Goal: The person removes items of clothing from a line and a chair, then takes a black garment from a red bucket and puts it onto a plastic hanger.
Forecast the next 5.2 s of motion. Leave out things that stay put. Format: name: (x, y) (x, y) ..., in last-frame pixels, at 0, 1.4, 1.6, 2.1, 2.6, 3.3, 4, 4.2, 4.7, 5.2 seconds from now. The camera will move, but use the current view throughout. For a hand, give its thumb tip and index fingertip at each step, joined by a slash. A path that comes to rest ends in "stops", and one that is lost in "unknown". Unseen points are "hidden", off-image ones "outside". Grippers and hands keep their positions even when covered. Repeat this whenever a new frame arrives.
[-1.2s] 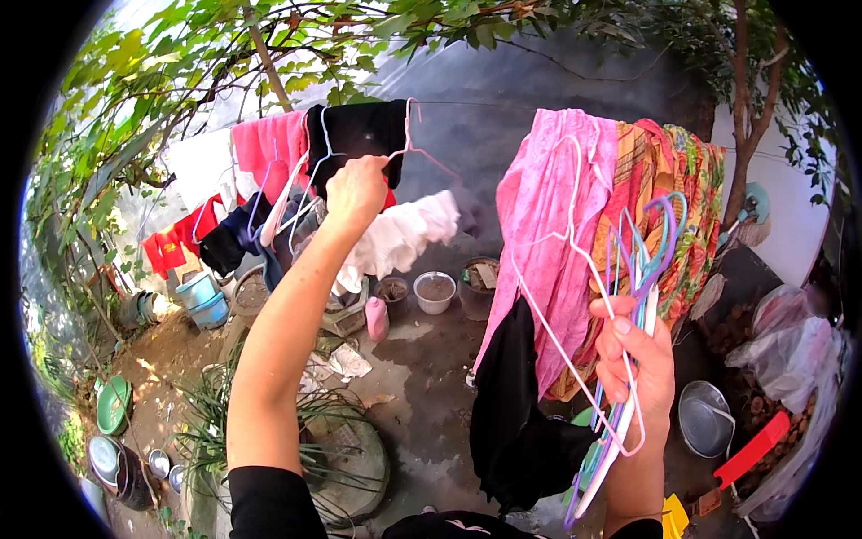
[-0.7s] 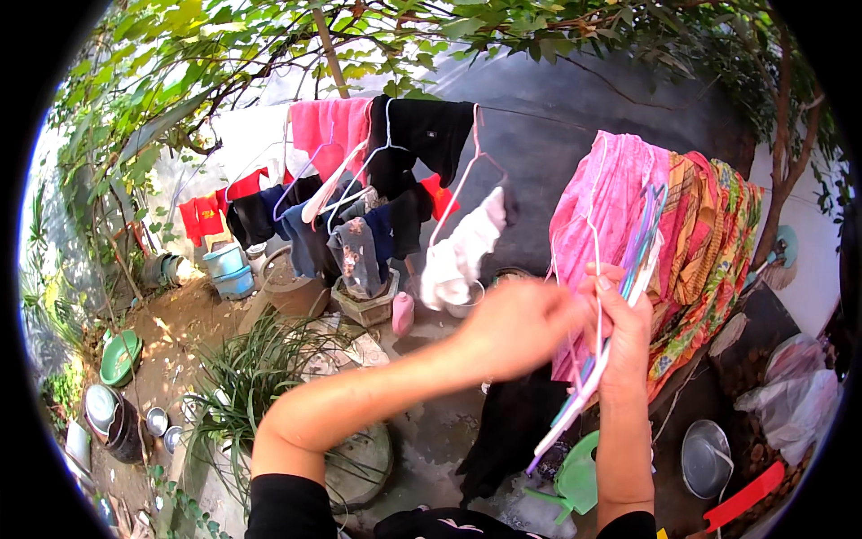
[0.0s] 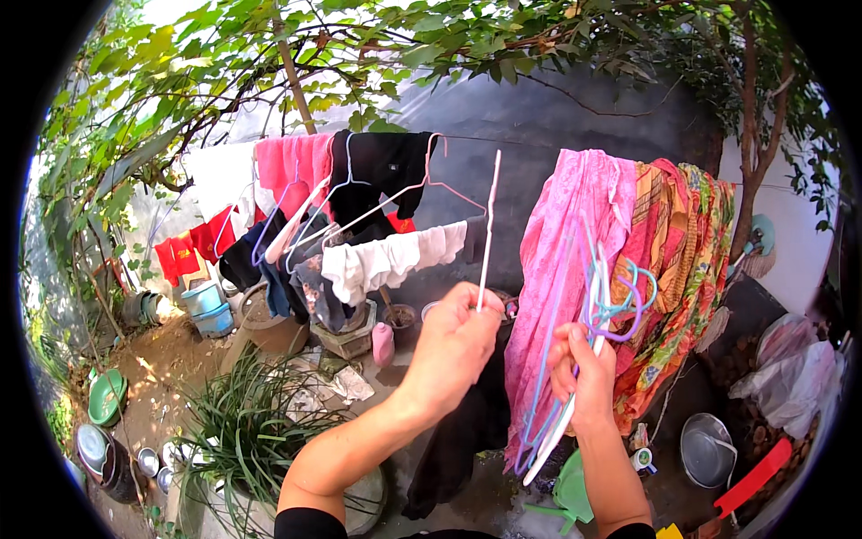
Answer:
pink hanger with white socks: (400, 253) (441, 266) (422, 255) (393, 261) (378, 248) hidden hidden hidden hidden hidden
pale pink hanger with black garment: (469, 398) (489, 328) (489, 328) (489, 328) (489, 328) (489, 328) hidden hidden hidden hidden
bunch of teal and white hangers: (582, 350) (625, 391) (630, 391) (642, 405) (641, 422) (665, 521) hidden hidden hidden hidden
purple plastic hanger: (566, 337) (620, 382) (625, 384) (638, 403) (634, 419) (629, 510) hidden hidden hidden hidden
left hand: (497, 309)/(501, 306) (435, 217)/(433, 209) (402, 209)/(400, 213) (376, 221)/(380, 215) (432, 273)/(437, 249) (627, 511)/(623, 518) unknown
right hand: (579, 330)/(560, 335) (625, 368)/(612, 375) (631, 370)/(618, 375) (646, 377)/(635, 382) (644, 406)/(624, 401) (656, 503)/(648, 494) unknown

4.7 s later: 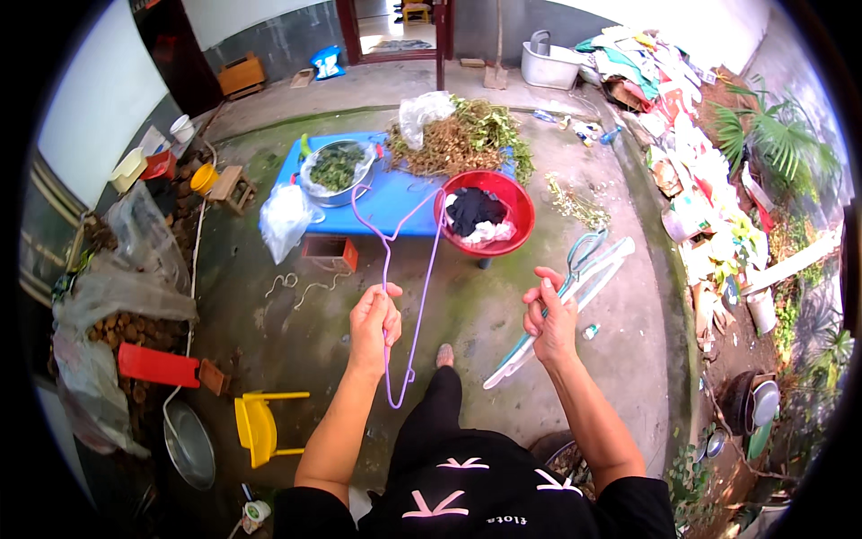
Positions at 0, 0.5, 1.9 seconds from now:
bunch of teal and white hangers: (566, 303) (550, 237) (620, 215)
purple plastic hanger: (407, 290) (502, 206) (602, 196)
left hand: (381, 291)/(398, 295) (522, 233)/(527, 235) (460, 228)/(450, 230)
right hand: (550, 280)/(540, 271) (541, 223)/(533, 220) (642, 197)/(632, 190)

